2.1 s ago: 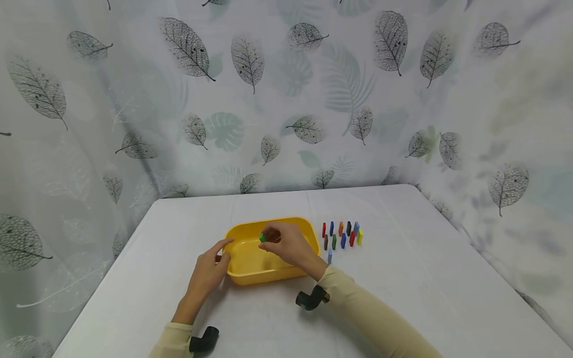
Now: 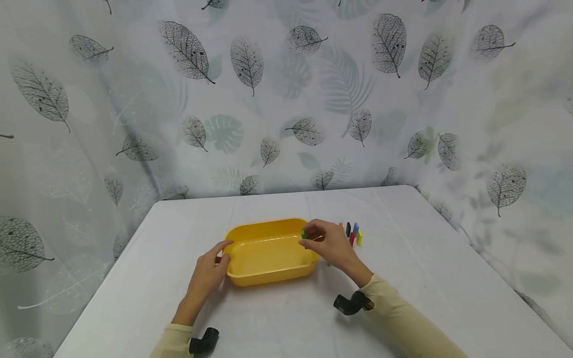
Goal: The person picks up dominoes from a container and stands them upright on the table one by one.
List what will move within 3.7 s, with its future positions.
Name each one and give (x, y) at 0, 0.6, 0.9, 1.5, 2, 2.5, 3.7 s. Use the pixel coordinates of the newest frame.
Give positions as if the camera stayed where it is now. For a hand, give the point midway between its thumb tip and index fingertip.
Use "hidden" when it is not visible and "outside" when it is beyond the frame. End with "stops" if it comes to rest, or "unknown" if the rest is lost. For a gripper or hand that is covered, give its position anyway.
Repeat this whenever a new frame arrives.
green domino: (304, 235) (314, 234) (319, 235) (327, 235) (333, 238) (336, 241) (338, 250)
right hand: (303, 238) (314, 236) (319, 237) (328, 239) (335, 241) (337, 244) (340, 254)

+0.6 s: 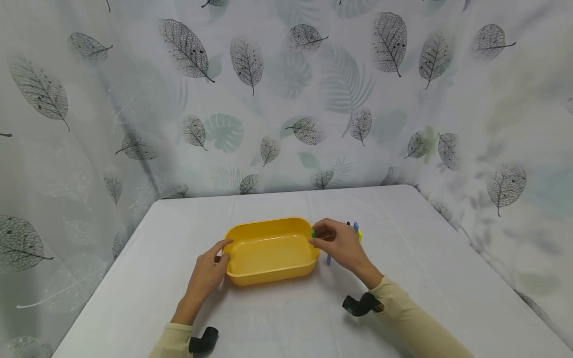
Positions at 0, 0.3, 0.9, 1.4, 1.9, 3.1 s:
green domino: (313, 234) (319, 235) (327, 235) (333, 237) (335, 240) (338, 249)
right hand: (313, 236) (318, 237) (327, 238) (334, 240) (337, 244) (340, 253)

